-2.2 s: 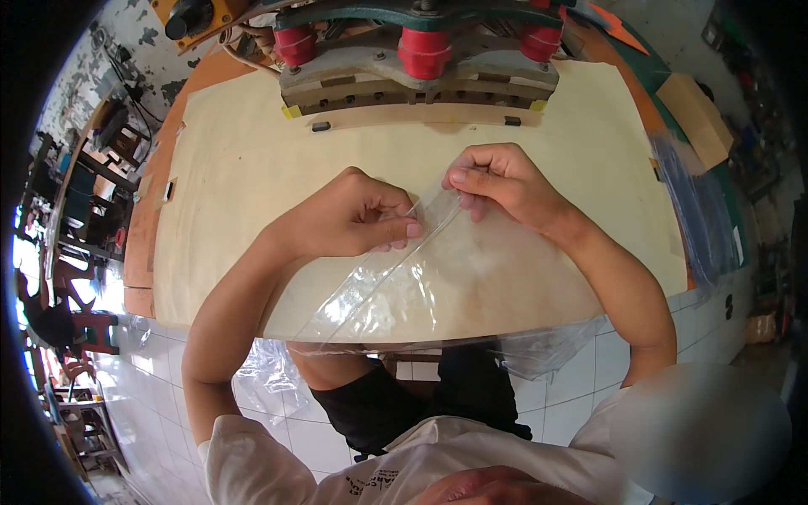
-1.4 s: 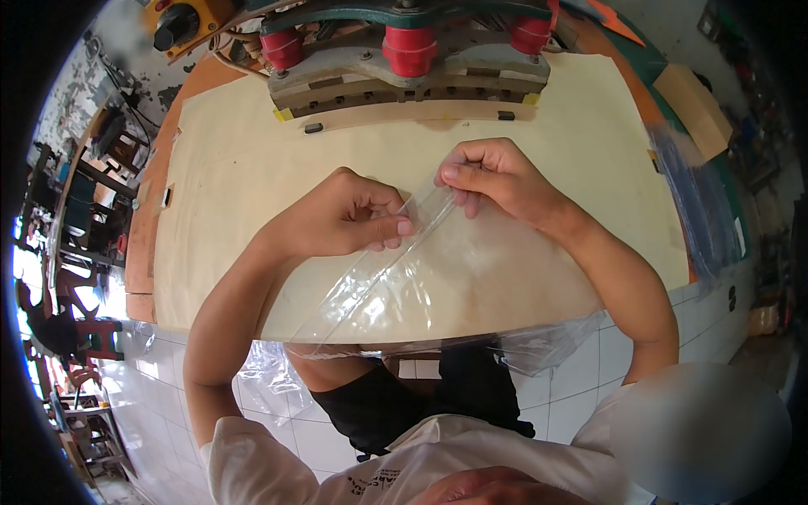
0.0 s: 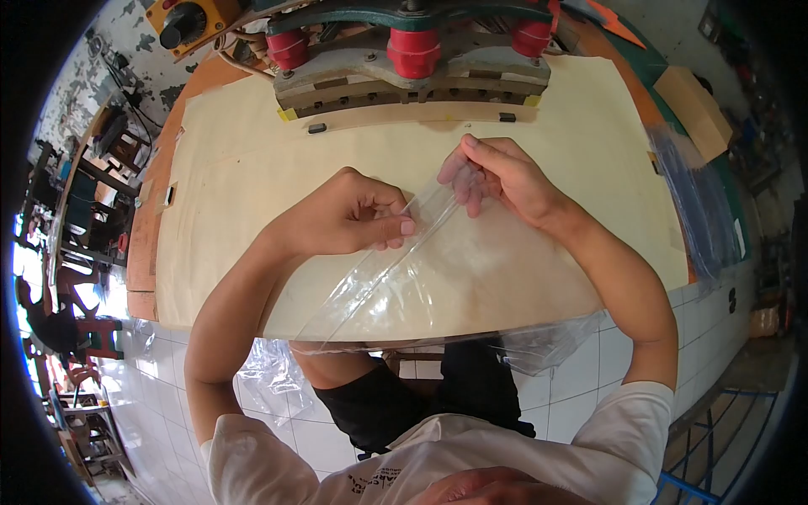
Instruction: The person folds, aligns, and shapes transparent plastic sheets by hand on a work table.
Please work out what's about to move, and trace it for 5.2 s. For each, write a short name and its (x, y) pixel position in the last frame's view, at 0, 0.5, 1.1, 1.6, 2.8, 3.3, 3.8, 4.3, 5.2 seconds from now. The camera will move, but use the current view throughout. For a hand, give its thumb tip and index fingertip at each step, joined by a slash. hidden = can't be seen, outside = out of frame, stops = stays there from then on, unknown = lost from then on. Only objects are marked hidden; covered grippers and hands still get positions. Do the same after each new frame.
transparent plastic sheet: (448, 288) (446, 280) (447, 302) (448, 303) (462, 296) (464, 325) (469, 467) (418, 432) (448, 394)
left hand: (410, 228)/(395, 239) (408, 215)/(398, 227) (403, 210)/(397, 224) (404, 213)/(399, 223) (408, 215)/(393, 234) (429, 244)/(424, 255) (435, 468)/(435, 459) (155, 352)/(205, 356) (211, 306)/(245, 316)
right hand: (468, 134)/(445, 179) (450, 180)/(445, 192) (490, 225)/(476, 215) (556, 292)/(564, 291) (563, 282)/(567, 284) (565, 292)/(562, 294) (487, 472)/(501, 462) (553, 399)/(555, 382) (616, 390)/(618, 370)

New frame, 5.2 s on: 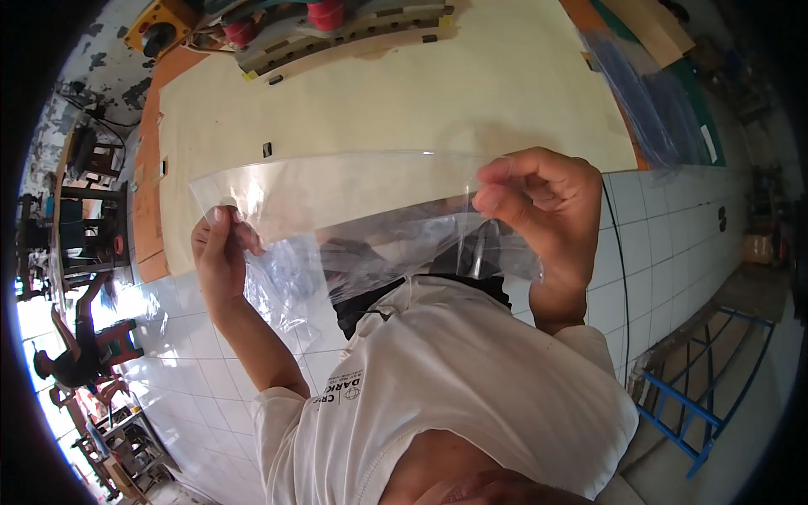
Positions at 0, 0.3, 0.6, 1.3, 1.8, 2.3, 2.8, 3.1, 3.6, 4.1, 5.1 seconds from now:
transparent plastic sheet: (366, 221) (368, 208) (373, 207) (331, 230) (334, 231) (324, 230) (329, 228) (327, 223) (350, 223) (394, 187) (381, 183)
left hand: (213, 210)/(237, 215) (227, 226)/(227, 212) (384, 300)/(400, 280) (345, 288)/(383, 235) (366, 275)/(407, 230) (350, 268)/(395, 217) (293, 245)/(338, 186) (247, 259)/(277, 187) (226, 257)/(255, 182) (314, 130)/(320, 136) (306, 124)/(321, 130)
right hand: (479, 195)/(484, 184) (508, 181)/(507, 166) (480, 177)/(483, 165) (417, 233)/(420, 188) (408, 263)/(423, 191) (397, 252)/(403, 204) (413, 233)/(417, 188) (444, 241)/(440, 197) (491, 217)/(488, 193) (510, 153)/(513, 137) (501, 135)/(510, 131)

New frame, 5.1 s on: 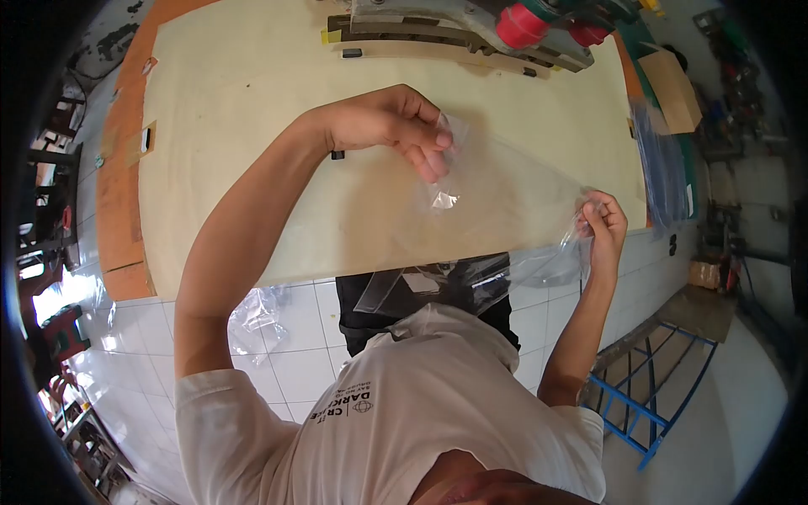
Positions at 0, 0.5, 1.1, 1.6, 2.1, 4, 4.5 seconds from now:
transparent plastic sheet: (486, 227) (480, 224) (473, 218) (471, 219) (464, 213) hidden (461, 212)
left hand: (447, 147)/(447, 156) (443, 138)/(448, 150) (442, 132)/(449, 149) (437, 138)/(450, 154) (436, 148)/(443, 164) unknown
right hand: (588, 202)/(588, 196) (589, 201)/(587, 196) (589, 201)/(585, 200) (572, 163)/(561, 163) (458, 136)/(448, 83) (454, 115)/(456, 89) (466, 138)/(466, 142)

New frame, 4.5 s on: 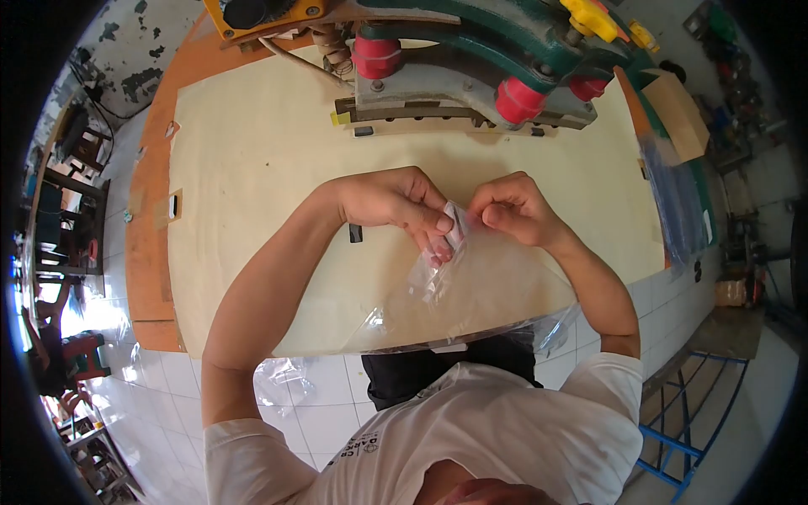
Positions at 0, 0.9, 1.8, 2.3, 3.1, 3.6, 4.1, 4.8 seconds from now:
transparent plastic sheet: (473, 293) (470, 284) (466, 284) (465, 291) (473, 298) (466, 298) (456, 298) (452, 300)
right hand: (475, 220)/(476, 222) (469, 222)/(476, 226) (474, 215)/(478, 221) (519, 276)/(506, 249) (579, 289)/(584, 285) (615, 293)/(620, 282) (586, 319)/(581, 326) (573, 347)/(569, 350)

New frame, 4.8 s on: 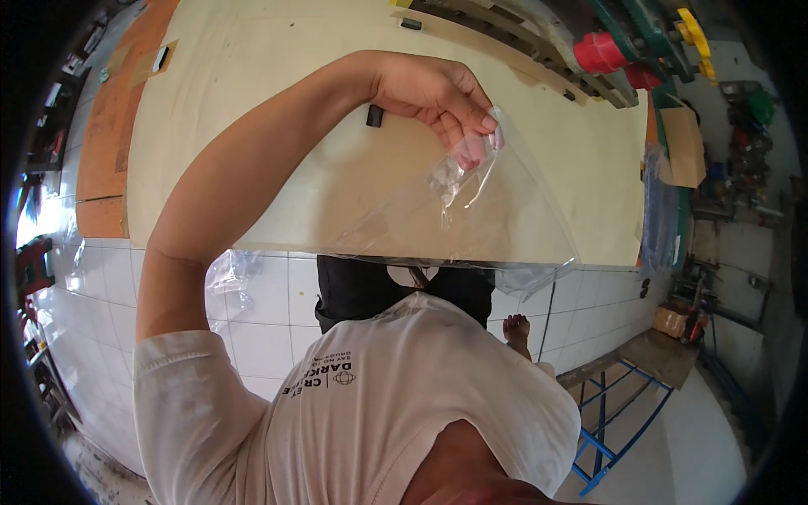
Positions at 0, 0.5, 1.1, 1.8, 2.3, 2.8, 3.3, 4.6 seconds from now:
transparent plastic sheet: (470, 215) (471, 213) (465, 210) (475, 216) (472, 217) (475, 215) (472, 218) (444, 209)
left hand: (493, 133)/(492, 150) (492, 131)/(490, 149) (492, 130)/(489, 149) (494, 128)/(488, 147) (492, 128)/(490, 147) (493, 128)/(489, 147) (495, 128)/(489, 147) (478, 98)/(475, 103)
right hand: (523, 314)/(519, 315) (626, 314)/(624, 309) (607, 102)/(610, 94) (607, 76)/(624, 72) (605, 73)/(624, 72) (605, 76)/(621, 73) (619, 79)/(625, 74) (426, 177)/(445, 169)

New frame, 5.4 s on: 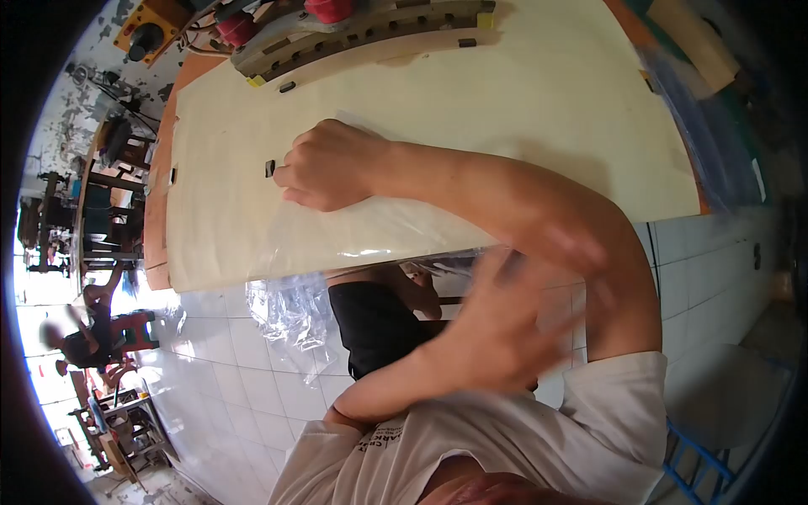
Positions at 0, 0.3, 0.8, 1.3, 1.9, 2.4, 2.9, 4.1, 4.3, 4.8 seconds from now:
left hand: (553, 353)/(579, 295) (534, 356)/(558, 295) (473, 276)/(463, 231) (417, 235)/(410, 212) (365, 210)/(366, 206) (319, 208)/(313, 204) (453, 410)/(458, 404) (486, 429)/(493, 425) (456, 425)/(462, 424) (460, 428)/(469, 427)
right hand: (294, 194)/(306, 182) (295, 190)/(306, 178) (295, 190)/(308, 178) (296, 188)/(308, 175) (293, 184)/(310, 173) (302, 124)/(311, 115) (309, 144)/(319, 119) (312, 144)/(325, 123) stops

